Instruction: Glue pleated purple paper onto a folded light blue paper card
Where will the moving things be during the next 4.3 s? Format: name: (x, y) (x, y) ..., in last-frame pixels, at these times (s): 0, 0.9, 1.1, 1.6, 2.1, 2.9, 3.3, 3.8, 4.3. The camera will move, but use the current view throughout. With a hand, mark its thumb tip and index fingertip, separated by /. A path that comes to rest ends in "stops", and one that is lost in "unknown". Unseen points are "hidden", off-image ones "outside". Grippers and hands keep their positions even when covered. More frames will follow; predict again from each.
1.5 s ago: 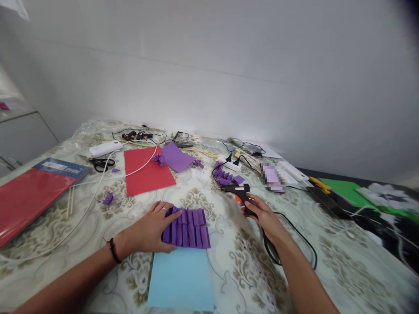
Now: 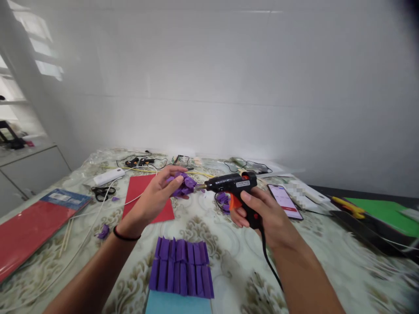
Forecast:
black hot glue gun with orange trigger: (238, 186) (240, 185) (239, 186) (241, 200) (223, 198) (240, 189) (237, 192) (220, 195) (216, 199)
crumpled purple paper flower: (183, 184) (184, 179) (183, 182) (181, 189) (170, 188) (174, 178) (179, 185) (175, 190) (170, 189)
left hand: (183, 175)/(185, 170) (193, 195)/(186, 164) (193, 198)/(184, 174) (185, 198)/(188, 182) (171, 189)/(176, 187) (177, 179)/(178, 172) (186, 195)/(186, 180) (181, 193)/(186, 190) (181, 190)/(179, 193)
right hand: (239, 190)/(243, 204) (236, 191)/(239, 207) (238, 195)/(235, 205) (234, 209)/(233, 206) (220, 207)/(217, 217) (234, 202)/(223, 202) (228, 204)/(221, 208) (215, 204)/(213, 211) (210, 203)/(206, 194)

